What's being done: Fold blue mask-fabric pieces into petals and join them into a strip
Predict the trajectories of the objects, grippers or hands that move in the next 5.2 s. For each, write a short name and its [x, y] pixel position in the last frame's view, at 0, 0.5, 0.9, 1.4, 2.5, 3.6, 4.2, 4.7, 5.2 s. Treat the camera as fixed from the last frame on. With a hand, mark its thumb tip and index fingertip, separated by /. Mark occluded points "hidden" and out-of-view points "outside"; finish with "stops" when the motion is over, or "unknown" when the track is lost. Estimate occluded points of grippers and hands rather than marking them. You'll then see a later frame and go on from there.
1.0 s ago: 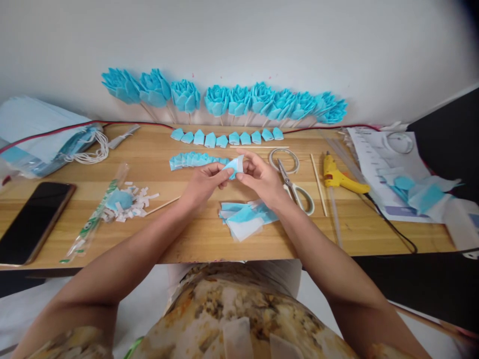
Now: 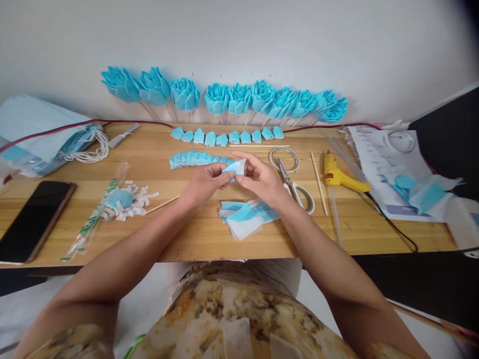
left hand: [238, 174]/[228, 180] [240, 178]/[232, 183] [237, 178]/[230, 183] [237, 176]/[228, 180] [237, 173]/[229, 179] [237, 169]/[228, 176] [234, 167]/[229, 173] [236, 169]/[231, 175] [229, 161]/[227, 172]
right hand: [235, 178]/[231, 154] [236, 174]/[237, 170] [238, 172]/[239, 171] [246, 166]/[242, 151] [246, 173]/[229, 159] [246, 175]/[227, 158] [241, 167]/[238, 169] [239, 171]/[244, 175] [243, 168]/[247, 174]

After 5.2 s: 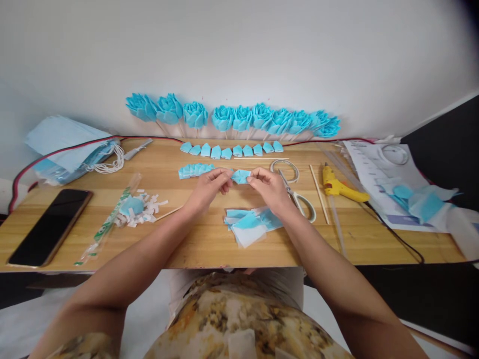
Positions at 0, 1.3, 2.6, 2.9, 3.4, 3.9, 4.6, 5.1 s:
blue mask-fabric petal piece: [241, 177] [237, 180] [237, 180] [236, 179] [237, 180] [237, 181] [249, 200] [251, 201]
thin white tape roll: [285, 172] [285, 172] [285, 172] [285, 172] [285, 170] [301, 152] [259, 181] [253, 180]
left hand: [235, 172]/[232, 182] [241, 182]/[235, 183] [238, 181]/[233, 186] [237, 180]/[232, 185] [238, 180]/[232, 185] [238, 181]/[233, 186] [248, 201]/[244, 204] [248, 202]/[248, 205]
right hand: [247, 178]/[251, 184] [242, 181]/[247, 186] [288, 196]/[280, 187] [313, 182]/[305, 172] [304, 179]/[293, 176] [302, 164]/[302, 164] [273, 186]/[265, 176] [275, 189]/[265, 184]

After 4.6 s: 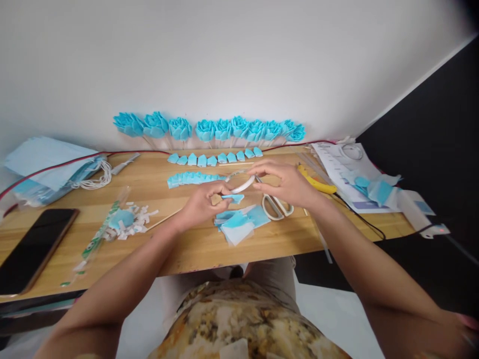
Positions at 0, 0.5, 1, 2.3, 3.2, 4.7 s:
blue mask-fabric petal piece: [234, 198] [236, 200] [237, 200] [236, 198] [233, 195] [217, 183]
thin white tape roll: [241, 182] [237, 182] [238, 181] [233, 180] [232, 178] [232, 170]
white-handled scissors: [275, 202] [275, 202] [275, 202] [275, 202] [275, 202] [277, 213]
left hand: [233, 200]/[230, 203] [232, 201]/[234, 204] [233, 200]/[234, 202] [231, 199]/[233, 201] [229, 196]/[231, 198] [218, 182]/[212, 188]
right hand: [252, 185]/[245, 177] [255, 187]/[246, 184] [253, 189]/[246, 182] [251, 188]/[242, 176] [263, 183]/[256, 185] [312, 214]/[254, 202]

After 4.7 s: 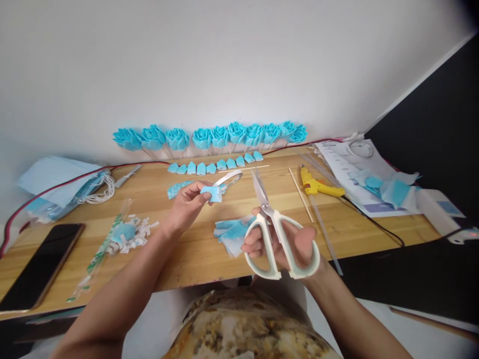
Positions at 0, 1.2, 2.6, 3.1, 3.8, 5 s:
blue mask-fabric petal piece: [213, 194] [218, 207] [231, 215] [232, 217] [221, 205] [214, 203]
thin white tape roll: [228, 179] [232, 192] [238, 197] [239, 197] [232, 189] [226, 190]
white-handled scissors: [273, 225] [265, 221] [275, 194] [274, 196] [293, 186] [271, 220]
left hand: [213, 194]/[208, 199] [217, 207]/[214, 208] [230, 217]/[229, 218] [231, 218]/[232, 219] [221, 208]/[216, 208] [213, 202]/[209, 205]
right hand: [309, 229]/[250, 214] [290, 200]/[244, 212] [256, 205]/[263, 186] [259, 201]/[263, 185] [281, 198]/[275, 180] [287, 199]/[252, 223]

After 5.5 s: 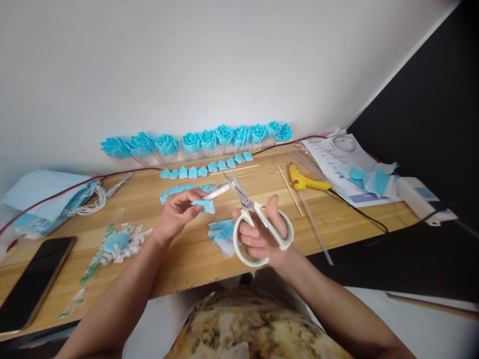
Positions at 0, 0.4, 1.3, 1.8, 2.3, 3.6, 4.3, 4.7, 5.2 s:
blue mask-fabric petal piece: [205, 206] [205, 206] [204, 191] [203, 196] [210, 203] [195, 185] [203, 191] [208, 197] [208, 197]
thin white tape roll: [216, 192] [215, 192] [210, 181] [216, 187] [220, 196] [227, 181] stops
white-handled scissors: [254, 216] [254, 216] [281, 197] [263, 198] [251, 203] stops
left hand: [204, 206]/[201, 209] [203, 205]/[199, 208] [200, 191]/[195, 198] [202, 195]/[200, 200] [209, 201]/[204, 205] [197, 186]/[196, 190] [204, 191]/[200, 198] [210, 198]/[202, 204] [210, 198]/[203, 204]
right hand: [267, 191]/[236, 216] [265, 192]/[235, 217] [287, 190]/[272, 193] [271, 189]/[276, 202] [227, 194]/[223, 197] [258, 177]/[256, 179] [251, 175]/[248, 176] [223, 194]/[213, 197] [219, 198]/[209, 201]

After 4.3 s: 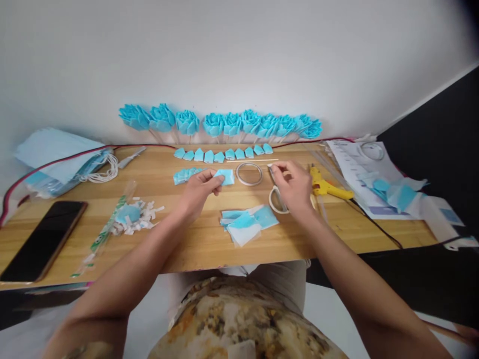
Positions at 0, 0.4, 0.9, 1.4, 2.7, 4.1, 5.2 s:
blue mask-fabric petal piece: [225, 177] [230, 184] [230, 185] [230, 186] [224, 183] [235, 184] [232, 179]
left hand: [226, 177]/[220, 185] [232, 186]/[222, 191] [233, 186]/[224, 192] [233, 186]/[224, 191] [227, 183]/[220, 188] [231, 181]/[232, 185] [234, 186]/[225, 194]
right hand: [275, 168]/[271, 169] [247, 185]/[238, 186] [241, 188]/[232, 189] [240, 189]/[233, 192] [243, 189]/[230, 186] [242, 183]/[235, 171] [282, 177]/[277, 175]

